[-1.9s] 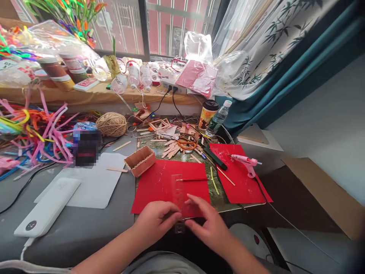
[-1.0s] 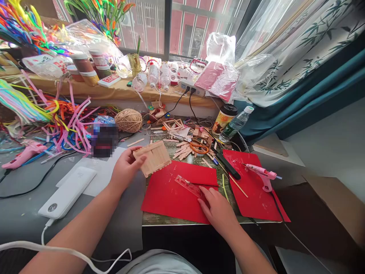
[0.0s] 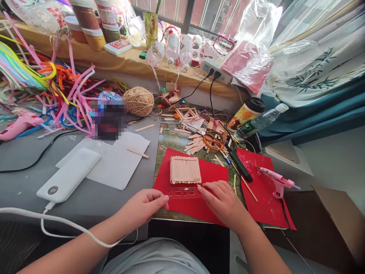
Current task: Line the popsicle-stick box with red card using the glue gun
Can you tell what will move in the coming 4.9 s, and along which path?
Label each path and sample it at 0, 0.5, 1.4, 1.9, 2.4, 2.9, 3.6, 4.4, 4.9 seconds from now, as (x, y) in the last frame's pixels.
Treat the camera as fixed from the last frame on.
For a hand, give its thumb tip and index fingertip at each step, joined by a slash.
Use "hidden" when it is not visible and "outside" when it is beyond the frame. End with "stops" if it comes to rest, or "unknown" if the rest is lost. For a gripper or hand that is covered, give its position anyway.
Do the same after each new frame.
clear plastic ruler: (191, 193) (200, 191) (201, 184) stops
left hand: (170, 196)/(164, 210) (176, 186)/(173, 196) (180, 181)/(176, 196) (181, 180)/(175, 197) (181, 182)/(170, 199) (180, 182)/(171, 201) (177, 183)/(168, 203) (179, 181)/(175, 200) (179, 181)/(174, 200)
right hand: (209, 198)/(196, 189) (214, 210)/(208, 207) (191, 183)/(183, 193) (191, 183)/(179, 186) (193, 182)/(180, 183) (193, 182)/(179, 183) (196, 181)/(181, 187) stops

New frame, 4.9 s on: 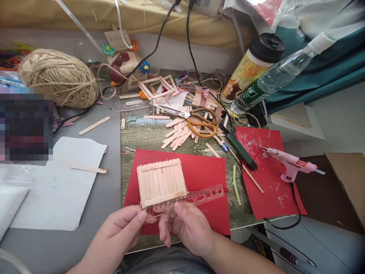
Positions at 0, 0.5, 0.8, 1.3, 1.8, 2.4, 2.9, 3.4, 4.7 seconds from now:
clear plastic ruler: (185, 201) (185, 201) (185, 203) (185, 202) (185, 203) (184, 203) (185, 203) (186, 200) (202, 231)
left hand: (149, 210)/(149, 231) (147, 210)/(149, 230) (147, 211)/(148, 228) (147, 213)/(153, 230) (146, 212)/(154, 229) (148, 212)/(156, 229) (148, 212)/(156, 231) (150, 211)/(154, 232) (139, 234)/(123, 244)
right hand: (177, 200)/(154, 215) (176, 200)/(155, 217) (176, 201)/(154, 216) (174, 201)/(157, 223) (173, 201)/(158, 225) (174, 201)/(159, 222) (173, 201)/(159, 225) (176, 199)/(154, 214) (197, 222)/(186, 235)

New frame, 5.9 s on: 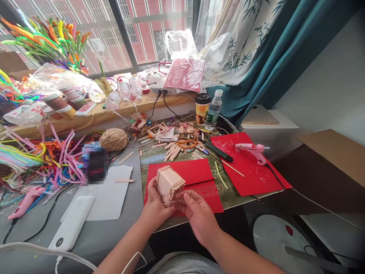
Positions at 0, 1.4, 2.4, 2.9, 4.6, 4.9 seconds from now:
popsicle-stick box: (169, 185) (161, 180) (160, 181) hidden (135, 168) (124, 170)
clear plastic ruler: (194, 196) (177, 179) (178, 180) (179, 179) (186, 184) (186, 187)
left hand: (175, 203)/(157, 176) (163, 190)/(150, 166) (164, 190)/(150, 167) unknown
right hand: (185, 194)/(179, 195) (169, 182)/(171, 182) (168, 183)/(169, 181) (169, 183)/(169, 181) (179, 188)/(183, 184) (180, 194)/(183, 184)

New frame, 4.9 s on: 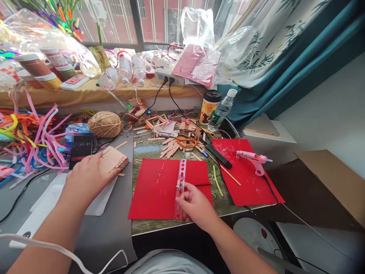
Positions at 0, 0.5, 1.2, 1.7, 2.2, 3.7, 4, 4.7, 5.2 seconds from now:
popsicle-stick box: (113, 161) (107, 166) stops
clear plastic ruler: (181, 190) (160, 190) (150, 181) (158, 176) (156, 169) (177, 181) (175, 183) (176, 204) (173, 199)
red card sheet: (171, 189) (171, 189) (170, 196) (171, 202) (154, 198) (153, 192) (153, 192) (156, 209) (151, 206)
red and black pencil: (195, 185) (195, 185) (195, 185) (195, 185) (195, 185) (198, 159) (186, 167) (191, 182) (185, 168)
left hand: (121, 169)/(106, 151) (166, 177)/(163, 184) (150, 183)/(147, 186) (158, 177)/(153, 181) (152, 168)/(153, 172) (176, 186)/(181, 176) (173, 188)/(181, 179) (178, 213)/(180, 208) (173, 201)/(178, 196)
right hand: (174, 198)/(177, 186) (178, 201)/(175, 194) (198, 190)/(190, 183) (205, 195)/(196, 192) (186, 192)/(179, 191) (192, 155)/(187, 151) (184, 168)/(178, 164) (189, 183)/(182, 180) (184, 171)/(178, 169)

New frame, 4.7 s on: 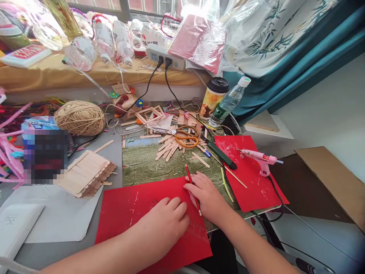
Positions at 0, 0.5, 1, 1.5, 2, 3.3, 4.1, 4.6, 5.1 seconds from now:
clear plastic ruler: (178, 217) (174, 211) (165, 185) (168, 178) stops
red card sheet: (153, 225) (147, 222) (146, 220) (143, 222) stops
red and black pencil: (193, 189) (187, 173) (200, 176) (202, 177) stops
left hand: (180, 230)/(183, 222) (174, 215)/(180, 207) (170, 189)/(173, 184) (171, 180)/(176, 176) (170, 181)/(178, 175) (165, 182)/(177, 177) (164, 184)/(173, 180) (163, 189)/(175, 182) (164, 201)/(176, 183)
right hand: (192, 191)/(183, 188) (185, 177)/(178, 176) (193, 177)/(188, 172) (194, 179)/(191, 173) (196, 178)/(193, 174) (196, 178)/(193, 173) (196, 178)/(193, 174) stops

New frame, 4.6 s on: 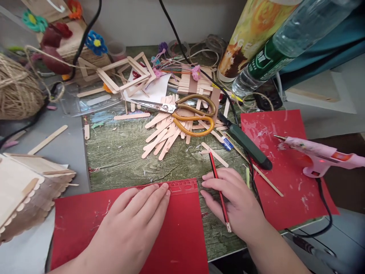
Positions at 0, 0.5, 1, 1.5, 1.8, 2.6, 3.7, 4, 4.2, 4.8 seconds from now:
red and black pencil: (220, 190) (218, 192) (217, 190) (218, 182) (221, 177) (218, 177) (216, 179) stops
left hand: (151, 217)/(172, 198) (155, 230)/(174, 199) (157, 229)/(175, 199) (162, 226)/(176, 200) (163, 228)/(177, 200) (161, 231)/(177, 200) (166, 228)/(177, 200) stops
right hand: (206, 189)/(202, 187) (206, 190)/(201, 189) (204, 191)/(199, 188) (194, 173)/(187, 184) (183, 172)/(183, 184) (179, 172)/(183, 186) (177, 174)/(180, 187) (179, 172)/(182, 187) (179, 172)/(182, 187) (176, 174)/(179, 187)

